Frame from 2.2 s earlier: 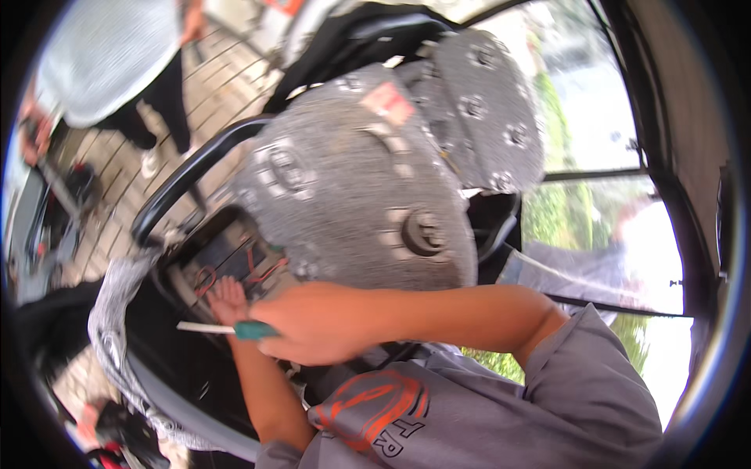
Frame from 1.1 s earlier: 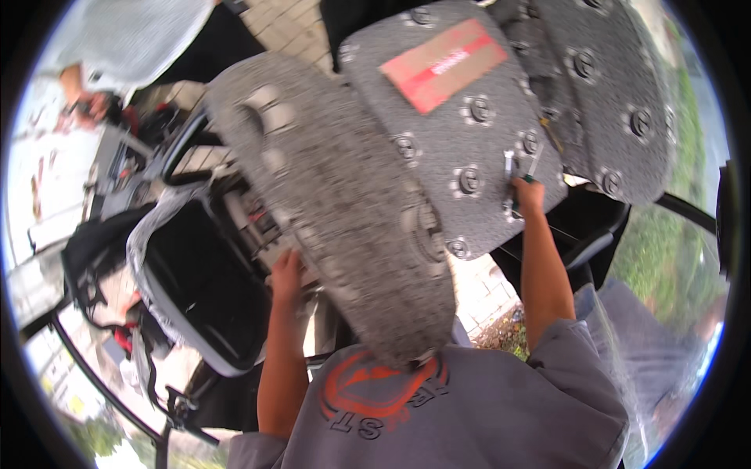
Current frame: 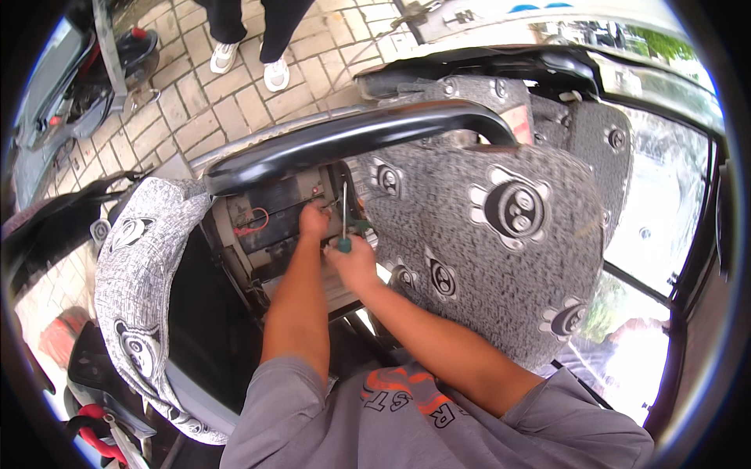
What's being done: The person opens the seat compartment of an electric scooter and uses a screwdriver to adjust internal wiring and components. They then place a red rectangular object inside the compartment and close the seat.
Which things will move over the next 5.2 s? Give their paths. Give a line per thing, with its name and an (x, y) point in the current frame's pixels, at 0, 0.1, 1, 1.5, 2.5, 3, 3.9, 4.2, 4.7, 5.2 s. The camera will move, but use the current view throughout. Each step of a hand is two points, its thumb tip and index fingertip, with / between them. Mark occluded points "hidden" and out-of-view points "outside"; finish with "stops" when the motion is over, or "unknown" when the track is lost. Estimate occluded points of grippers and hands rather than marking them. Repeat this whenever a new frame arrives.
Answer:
green-handled screwdriver: (345, 234) (338, 220) (330, 212) (330, 214) (327, 212) (329, 242) (335, 232) (335, 226) (334, 224) (331, 218)
left hand: (329, 209)/(325, 203) (325, 210)/(323, 205) (313, 218)/(315, 211) (313, 217)/(313, 213) (315, 218)/(316, 213) (304, 213)/(305, 206) (317, 212)/(316, 205) (320, 210)/(318, 207) (316, 206)/(312, 206) (327, 206)/(336, 208)
right hand: (329, 249)/(334, 247) (327, 229)/(334, 227) (318, 218)/(318, 217) (320, 218)/(321, 219) (319, 217)/(323, 212) (333, 259)/(338, 237) (336, 239)/(341, 232) (338, 233)/(345, 227) (338, 227)/(341, 220) (337, 223)/(337, 218)

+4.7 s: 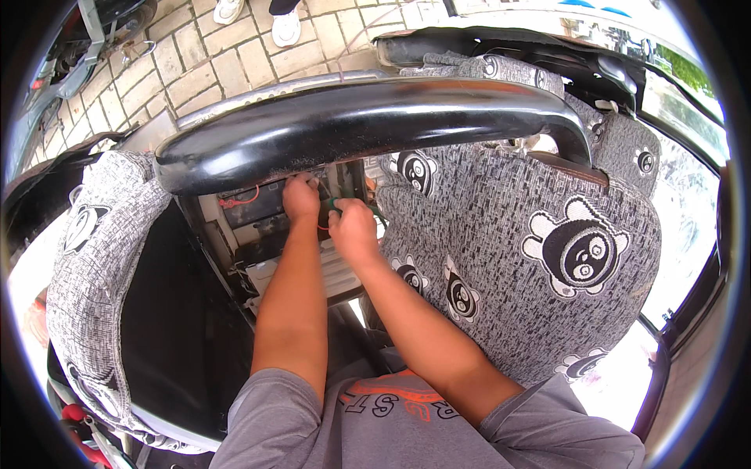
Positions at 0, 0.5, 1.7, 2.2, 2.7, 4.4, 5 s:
red battery jumper wire: (323, 229) hidden hidden hidden (311, 184) hidden hidden
left hand: (312, 178)/(308, 177) (325, 179)/(335, 182) (322, 176)/(332, 180) (320, 172)/(329, 177) (326, 179)/(342, 176) (301, 171)/(297, 172) (313, 163)/(299, 167)
right hand: (336, 208)/(340, 200) (336, 204)/(336, 198) (333, 202)/(343, 195) (336, 207)/(338, 199) (342, 222)/(342, 198) (321, 199)/(335, 193) (324, 195)/(336, 191)

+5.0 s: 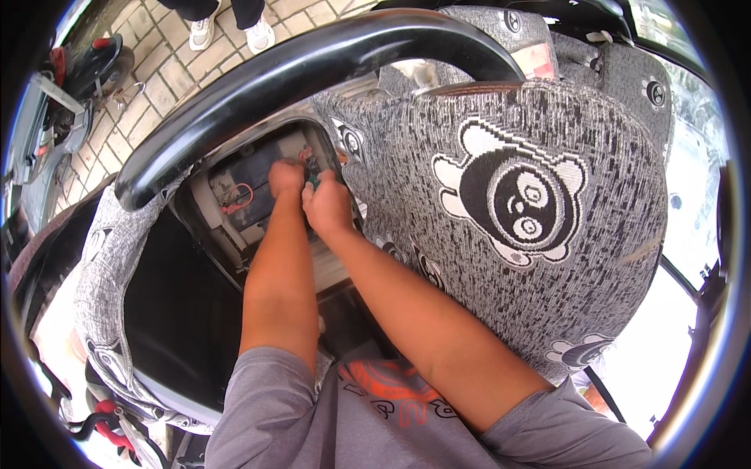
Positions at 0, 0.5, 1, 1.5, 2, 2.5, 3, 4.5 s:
green-handled screwdriver: (313, 179) (312, 178) (316, 182) (303, 174) (306, 169) (307, 177) (320, 307) (597, 192)
left hand: (303, 157)/(293, 164) (306, 155)/(289, 170) (306, 151)/(289, 169) (303, 159)/(292, 167) (302, 160)/(294, 168) (303, 159)/(292, 169) (299, 156)/(285, 166) (254, 198)/(254, 193)
right hand: (308, 185)/(321, 180) (308, 187)/(321, 181) (313, 184)/(325, 180) (307, 192)/(313, 184) (308, 191)/(312, 188) (307, 185)/(313, 176) (343, 360)/(355, 289) (584, 186)/(581, 178)

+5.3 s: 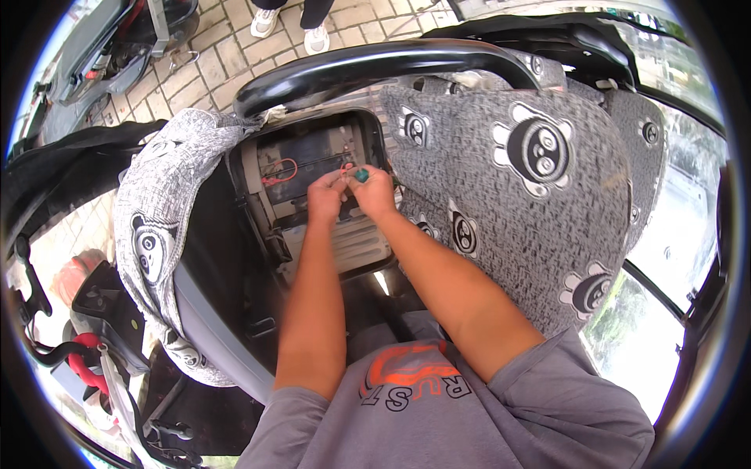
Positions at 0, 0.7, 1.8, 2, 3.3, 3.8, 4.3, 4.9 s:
green-handled screwdriver: (361, 174) (364, 171) (363, 195) (362, 196) (366, 187) (360, 168) (361, 166) (360, 156)
red battery jumper wire: hidden hidden hidden hidden hidden (311, 187) (312, 185) (327, 173)
left hand: (347, 177)/(349, 171) (344, 182)/(346, 173) (342, 161)/(342, 158) (339, 159)/(339, 156) (338, 163)/(338, 157) (341, 154)/(339, 151) (343, 151)/(335, 149) (348, 154)/(355, 157)
right hand: (348, 179)/(349, 175) (345, 183)/(347, 181) (366, 209)/(375, 191) (368, 216)/(372, 195) (369, 207)/(372, 185) (363, 181)/(372, 167) (364, 179)/(373, 165) (362, 155)/(375, 146)

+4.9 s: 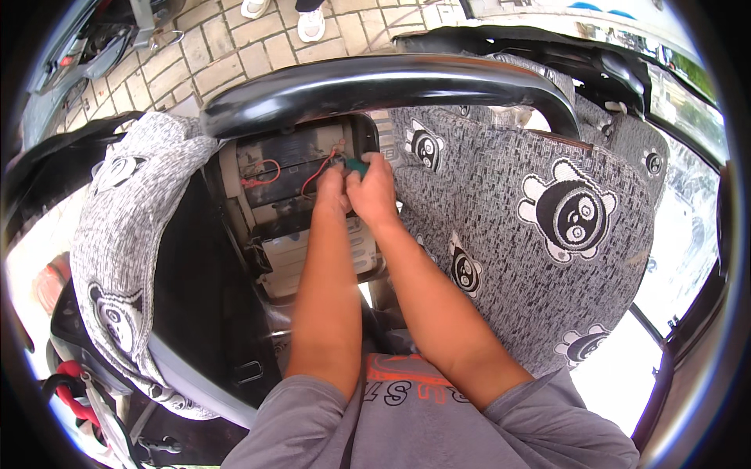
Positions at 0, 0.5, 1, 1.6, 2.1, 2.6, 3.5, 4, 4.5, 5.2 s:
green-handled screwdriver: (351, 164) (349, 165) (352, 165) (355, 163) (346, 173) (353, 154) (376, 180) (378, 178) (362, 170) (379, 174)
hinged scooter seat with gray panda cover: (155, 270) (155, 270) (155, 270) (155, 270) (155, 270) (162, 307) (179, 303) (176, 306) (188, 313) (187, 314)
left hand: (337, 156)/(344, 160) (343, 154)/(355, 151) (347, 150)/(356, 153) (351, 152)/(361, 148) (331, 179)/(341, 180) (213, 371)/(152, 377) (197, 350)/(139, 360) stops
right hand: (354, 164)/(368, 154) (350, 169)/(363, 160) (357, 170)/(362, 156) (358, 172)/(367, 164) (355, 159)/(363, 157) (350, 143)/(352, 157) (358, 158)/(361, 148) (362, 167)/(362, 155) (373, 176)/(364, 165) (369, 175)/(364, 165)

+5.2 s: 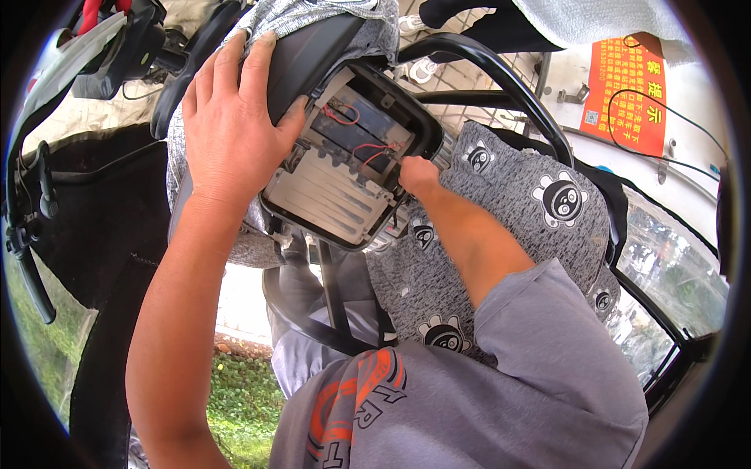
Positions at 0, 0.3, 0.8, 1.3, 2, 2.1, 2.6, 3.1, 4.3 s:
hinged scooter seat with gray panda cover: (264, 96) (263, 94) (260, 91) (274, 85) (279, 91) (279, 90) (283, 100) (286, 98) (277, 88)
right hand: (405, 177)/(405, 169) (403, 164)/(406, 160) (400, 168)/(402, 168) (385, 162)/(388, 152) (351, 137)/(351, 124) (352, 134)/(352, 125) (323, 115)/(327, 116) (329, 112)/(333, 111) (358, 121)/(357, 119)

